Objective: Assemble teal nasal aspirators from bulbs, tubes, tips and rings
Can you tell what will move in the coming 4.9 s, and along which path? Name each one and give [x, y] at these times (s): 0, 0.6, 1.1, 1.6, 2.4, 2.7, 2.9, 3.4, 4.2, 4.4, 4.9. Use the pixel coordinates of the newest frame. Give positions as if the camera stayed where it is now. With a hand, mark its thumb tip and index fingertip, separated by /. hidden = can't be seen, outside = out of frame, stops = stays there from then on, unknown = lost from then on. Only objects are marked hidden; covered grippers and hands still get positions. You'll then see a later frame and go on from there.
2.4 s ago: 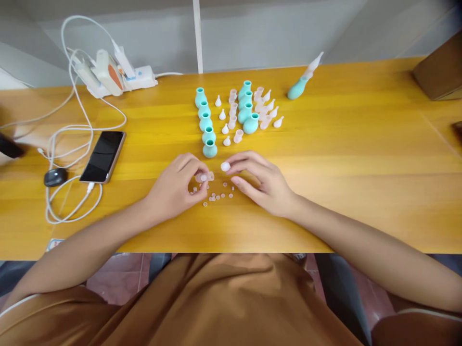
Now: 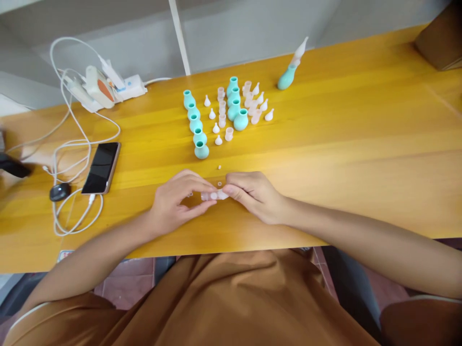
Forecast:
clear plastic tube: [210, 196] [229, 164] [233, 150] [231, 152] [219, 189] [216, 193] [218, 199] [217, 208] [217, 213] stops
white nozzle tip: [222, 195] [242, 165] [244, 152] [244, 154] [231, 188] [227, 195] [229, 202] [226, 209] stops
teal bulb: [201, 151] [201, 151] [201, 151] [196, 155] [195, 197] [195, 198] [197, 203] [200, 209] [199, 212] [199, 213] [205, 212]
left hand: [216, 202]/[217, 195] [188, 199]/[185, 191] [191, 167]/[197, 159] [194, 166]/[198, 158] [208, 197]/[205, 185] [212, 200]/[207, 189] [215, 205]/[211, 195] [212, 213]/[213, 206] [214, 220]/[210, 212] [212, 219]/[212, 210] [218, 218]/[219, 202]
right hand: [223, 188]/[237, 199] [245, 149]/[260, 171] [247, 138]/[259, 160] [247, 138]/[259, 161] [230, 176]/[247, 193] [229, 195]/[243, 203] [224, 218]/[239, 209] [222, 221]/[232, 213] [224, 226]/[235, 218] stops

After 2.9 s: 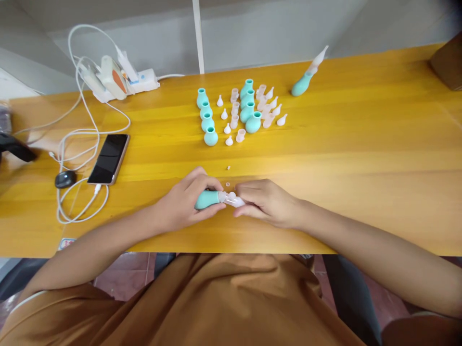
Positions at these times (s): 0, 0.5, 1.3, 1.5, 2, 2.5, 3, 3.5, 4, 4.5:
clear plastic tube: [227, 198] [224, 207] [224, 213] [223, 213] [225, 212] [226, 210] [226, 200] [226, 202] [236, 192] [330, 95]
white nozzle tip: [238, 202] [233, 209] [234, 215] [233, 214] [234, 212] [234, 210] [236, 199] [236, 201] [245, 187] [351, 81]
teal bulb: [206, 200] [208, 207] [207, 210] [207, 211] [212, 211] [210, 206] [208, 201] [215, 205] [216, 204] [298, 122]
left hand: [223, 204]/[220, 193] [219, 212]/[220, 205] [220, 219]/[217, 211] [219, 218]/[219, 209] [225, 218]/[226, 202] [227, 213]/[232, 197] [224, 207]/[223, 186] [222, 210]/[216, 208] [228, 223]/[225, 192] [217, 197]/[219, 179]
right hand: [233, 217]/[247, 210] [229, 221]/[238, 214] [231, 226]/[242, 219] [231, 225]/[241, 218] [230, 225]/[238, 216] [229, 223]/[237, 215] [233, 209]/[252, 211] [232, 214]/[253, 212] [247, 176]/[245, 196] [339, 58]/[349, 101]

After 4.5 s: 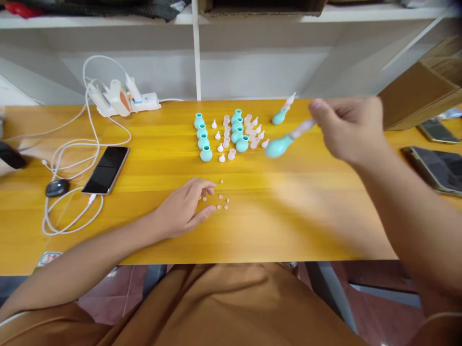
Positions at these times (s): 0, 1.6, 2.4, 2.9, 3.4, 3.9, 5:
clear plastic tube: [300, 130] [297, 108] stops
white nozzle tip: [312, 122] [303, 100] stops
teal bulb: [278, 147] [290, 117] stops
white nozzle tip: [222, 158] [222, 158] [222, 158] [233, 178] [232, 186] [231, 197] [222, 203]
small clear ring: hidden hidden hidden [202, 193] [204, 193] [214, 205] [217, 207]
left hand: [213, 207]/[215, 191] [189, 184]/[194, 185] [195, 188]/[198, 190] [198, 193]/[201, 192] [201, 192]/[202, 193] [212, 204]/[212, 204] [218, 209]/[215, 208]
right hand: [302, 106]/[312, 135] [322, 90]/[325, 108] [234, 171]/[221, 160] [236, 176]/[229, 178] [233, 179]/[239, 180] [229, 179]/[225, 181] [221, 191]/[216, 200]

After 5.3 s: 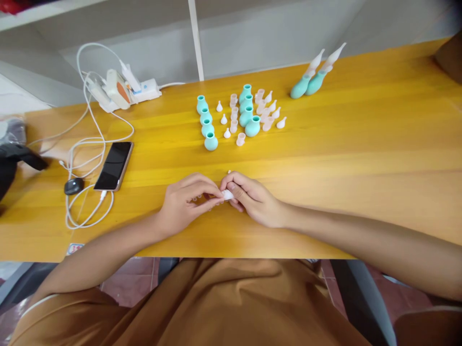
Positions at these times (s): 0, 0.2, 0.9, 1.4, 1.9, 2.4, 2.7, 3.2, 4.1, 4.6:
white nozzle tip: [227, 194] [228, 194] [229, 196] [230, 190] [224, 197] [247, 160] [251, 152] stops
clear plastic tube: [240, 139] [240, 139] [240, 139] [240, 139] [240, 139] [240, 139] [240, 139] [232, 140] [234, 162] [242, 174]
tiny white valve ring: [229, 172] [229, 172] [229, 172] [229, 172] [229, 172] [229, 172] [229, 172] [225, 174] [217, 179] [216, 183]
left hand: [224, 199]/[223, 197] [222, 199]/[223, 198] [224, 200]/[222, 199] [226, 201]/[221, 189] [223, 200]/[221, 196] [210, 185]/[212, 179] [213, 188]/[221, 183] [222, 182]/[233, 176] [215, 181]/[217, 180] [217, 186]/[216, 181]
right hand: [228, 184]/[223, 193] [227, 184]/[222, 192] [228, 185]/[221, 190] [232, 181]/[224, 182] [225, 195]/[221, 185] [251, 155]/[247, 148] [255, 147]/[249, 140] [252, 149]/[239, 142] [242, 166]/[235, 163] [239, 179]/[234, 172]

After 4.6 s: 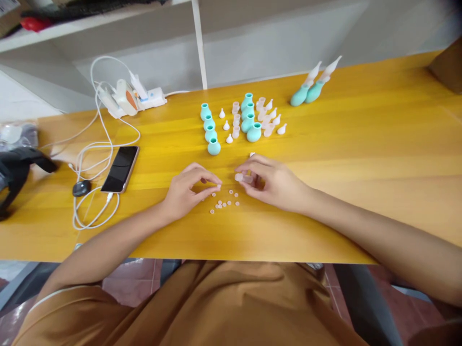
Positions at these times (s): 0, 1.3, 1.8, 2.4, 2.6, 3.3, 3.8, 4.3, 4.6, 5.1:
white nozzle tip: [253, 155] [253, 155] [253, 155] [253, 155] [253, 157] [234, 190] [235, 191] [234, 192] [235, 194] [236, 195]
clear plastic tube: [244, 178] [233, 190] [233, 190] [223, 190] [222, 190] [214, 186] [222, 190] [222, 192] stops
tiny white valve ring: [219, 186] [226, 193] [226, 195] hidden hidden hidden hidden hidden hidden hidden
left hand: [220, 189]/[219, 184] [225, 201]/[225, 197] [228, 203]/[226, 190] [217, 196]/[219, 188] [218, 196]/[226, 184] [219, 192]/[215, 183] [226, 196]/[222, 188] [226, 204]/[218, 194] [227, 209]/[221, 196] [230, 208]/[222, 195]
right hand: [242, 183]/[236, 176] [232, 198]/[228, 190] [231, 200]/[228, 191] [254, 159]/[252, 156] [253, 158]/[257, 147] [235, 197]/[237, 187] [235, 198]/[237, 189] [236, 200]/[236, 194] [235, 202]/[236, 197] [237, 202]/[240, 199]

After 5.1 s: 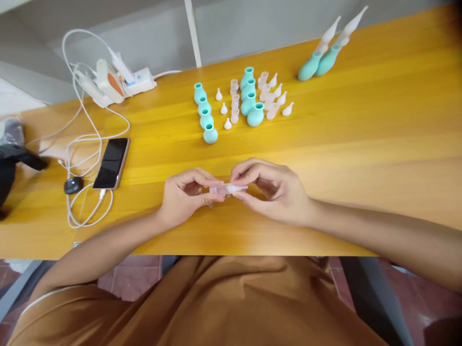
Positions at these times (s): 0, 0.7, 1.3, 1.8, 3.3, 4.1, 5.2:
white nozzle tip: [234, 188] [224, 175] [230, 198] [253, 146] [235, 198] stops
clear plastic tube: [218, 190] [209, 177] [221, 196] [240, 145] [226, 195] [230, 198] [226, 195]
teal bulb: [210, 135] [210, 135] [210, 135] [208, 134] [204, 197] [209, 198] [202, 198]
left hand: [227, 202]/[219, 189] [217, 185]/[209, 177] [227, 210]/[220, 196] [203, 158]/[211, 137] [226, 204]/[214, 196] [232, 208]/[224, 194] [230, 207]/[215, 191]
right hand: [235, 196]/[239, 192] [252, 158]/[252, 167] [231, 189]/[248, 200] [260, 130]/[271, 155] [237, 196]/[253, 200] [237, 198]/[255, 198] [235, 201]/[254, 204]

